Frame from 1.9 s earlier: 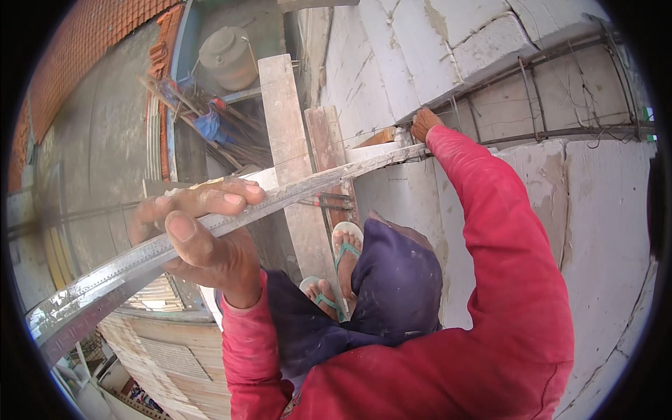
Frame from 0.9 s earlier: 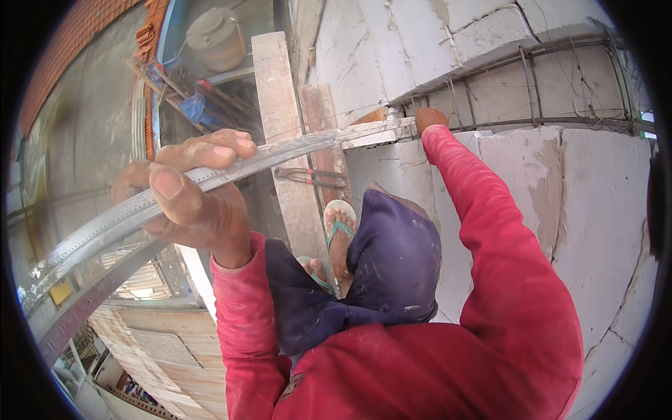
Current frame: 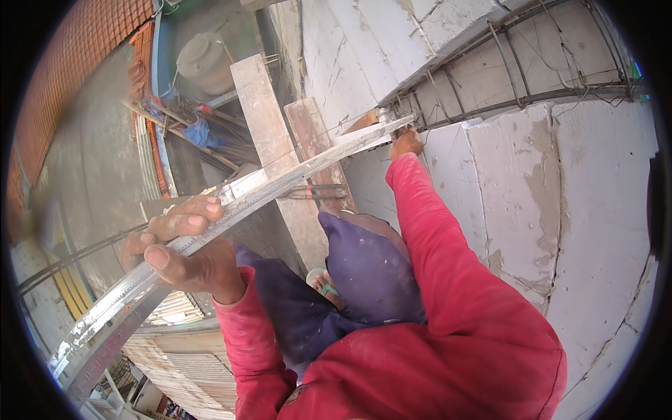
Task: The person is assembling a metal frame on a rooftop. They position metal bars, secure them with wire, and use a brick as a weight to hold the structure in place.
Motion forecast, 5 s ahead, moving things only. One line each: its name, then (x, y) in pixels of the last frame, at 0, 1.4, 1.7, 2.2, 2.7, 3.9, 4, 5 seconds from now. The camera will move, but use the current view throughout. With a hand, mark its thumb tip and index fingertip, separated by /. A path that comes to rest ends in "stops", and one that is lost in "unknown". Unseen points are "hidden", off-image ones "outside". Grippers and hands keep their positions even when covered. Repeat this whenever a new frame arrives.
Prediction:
red-handled pincers: (313, 192) (313, 192) (313, 192) (313, 192) (313, 192) (402, 165) (401, 165) (409, 166)
long thin silver metal bar: (236, 210) (234, 199) (237, 196) (238, 195) (229, 204) (235, 195) (236, 195) (226, 205)
left hand: (148, 259)/(140, 228) (135, 243)/(142, 222) (135, 241)/(137, 219) (135, 244)/(134, 221) (133, 247)/(145, 232) (128, 241)/(136, 222) (129, 241)/(137, 222) (135, 240)/(133, 219)
right hand: (397, 129)/(403, 125) (406, 121)/(408, 118) (413, 116)/(410, 119) (387, 128)/(400, 123) (403, 131)/(388, 132) (399, 174)/(395, 167) (398, 175)/(393, 168) (399, 167)/(400, 163)

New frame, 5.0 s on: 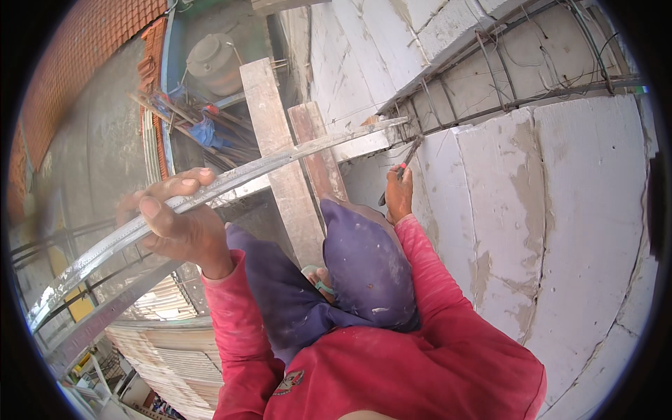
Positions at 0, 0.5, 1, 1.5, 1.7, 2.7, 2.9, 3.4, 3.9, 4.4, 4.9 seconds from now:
red-handled pincers: (402, 168) (387, 161) (384, 176) (399, 154) (401, 153) (407, 164) (409, 161) stops
left hand: (146, 201)/(145, 186) (144, 201)/(137, 186) (143, 201)/(141, 184) (144, 201)/(149, 187) (146, 202)/(150, 188) (149, 201)/(153, 193) (147, 203)/(154, 193) (148, 203)/(153, 194) (146, 204)/(156, 193) (146, 203)/(155, 192) (150, 204)/(165, 197)
right hand: (393, 171)/(395, 168) (401, 154)/(396, 152) (395, 178)/(388, 177) (390, 163)/(393, 156) (393, 164)/(394, 156) (394, 166)/(409, 168) (399, 169)/(410, 169) (399, 166)/(394, 173) (400, 167)/(405, 172) (394, 169)/(398, 172) (406, 163)/(394, 168)

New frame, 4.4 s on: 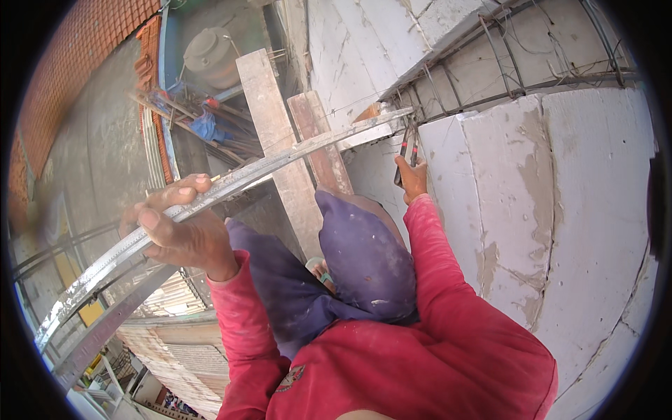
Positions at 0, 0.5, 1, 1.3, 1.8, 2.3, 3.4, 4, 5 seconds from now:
right hand: (399, 157)/(402, 161) (411, 151)/(399, 156) (408, 161)/(425, 159) (403, 163)/(405, 159) (405, 154)/(413, 148) (398, 159)/(398, 162) (422, 153)/(404, 152) (400, 158)/(415, 153) (397, 161)/(417, 159)

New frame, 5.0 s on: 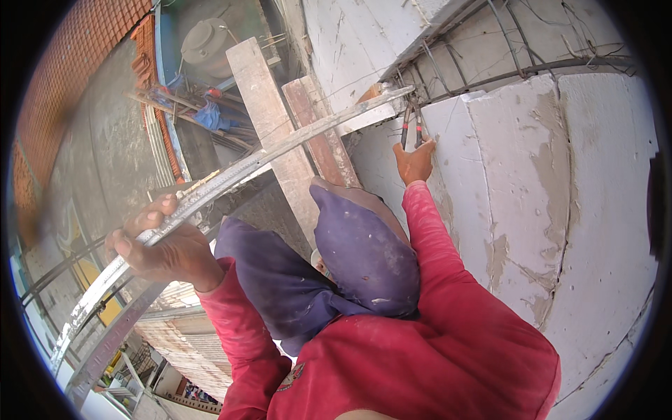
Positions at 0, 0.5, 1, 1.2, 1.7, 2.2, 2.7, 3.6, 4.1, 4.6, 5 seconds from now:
red-handled pincers: (412, 127) (412, 126) (410, 127) (408, 125) (410, 125) (411, 125) (412, 123) (396, 119) (411, 121) stops
left hand: (124, 243)/(132, 226) (121, 241)/(135, 221) (123, 241)/(131, 223) (120, 241)/(130, 221) (119, 241)/(127, 226) (122, 242)/(125, 222) (124, 238)/(127, 225) (119, 242)/(128, 222) (124, 226)/(142, 213) (121, 231)/(140, 214) (119, 238)/(136, 218)
right hand: (399, 144)/(421, 141) (404, 139)/(416, 136) (407, 130)/(401, 137) (394, 133)/(396, 138) (402, 137)/(419, 138) (404, 137)/(414, 129) (407, 130)/(413, 128) (382, 123)/(378, 128) (402, 133)/(418, 131) (417, 123)/(401, 125) (414, 126)/(400, 131)

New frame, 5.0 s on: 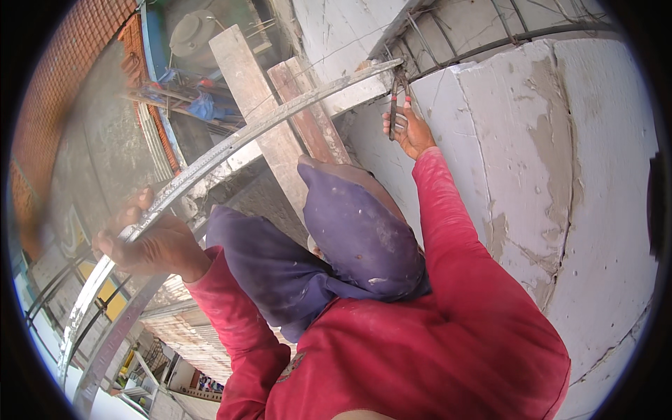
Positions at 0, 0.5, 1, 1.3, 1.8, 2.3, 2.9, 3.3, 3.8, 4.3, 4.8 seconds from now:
red-handled pincers: (400, 99) (398, 100) (394, 112) (378, 131) (363, 125) (375, 117) (381, 115) (394, 101) (403, 93) stops
long thin silver metal bar: (196, 169) (192, 173) (189, 177) (188, 178) (184, 182) (182, 184) (181, 186) (182, 184) stops
right hand: (406, 103)/(391, 108) (396, 109)/(388, 103) (383, 130)/(388, 117) (376, 150)/(375, 134) (364, 143)/(361, 130) (369, 134)/(369, 121) (378, 123)/(375, 116) (392, 99)/(392, 100) (396, 105)/(399, 98) (403, 97)/(396, 96) (401, 99)/(400, 96)

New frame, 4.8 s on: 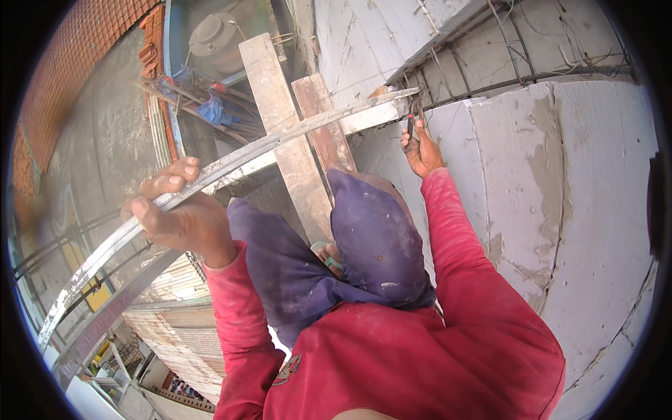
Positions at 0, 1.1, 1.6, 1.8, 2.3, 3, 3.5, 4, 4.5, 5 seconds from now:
red-handled pincers: (414, 120) (417, 120) (411, 127) (410, 125) (394, 137) (334, 147) (319, 153) (276, 222) stops
long thin silver metal bar: (225, 166) (225, 164) (227, 162) (225, 164) (221, 166) (189, 187) (129, 230) (84, 285) hidden hidden
left hand: (135, 207)/(161, 188) (133, 204)/(161, 187) (129, 211)/(162, 187) (132, 209)/(161, 188) (131, 210)/(162, 189) (133, 207)/(148, 194) (131, 211)/(139, 193) (140, 214)/(152, 207) (102, 354)/(114, 326) unknown
right hand: (414, 124)/(412, 122) (408, 131)/(419, 131) (407, 132)/(406, 134) (406, 136)/(404, 134) (392, 159)/(386, 146) (344, 161)/(341, 152) (329, 163)/(324, 152) (227, 217)/(245, 209) (62, 314)/(56, 282) unknown

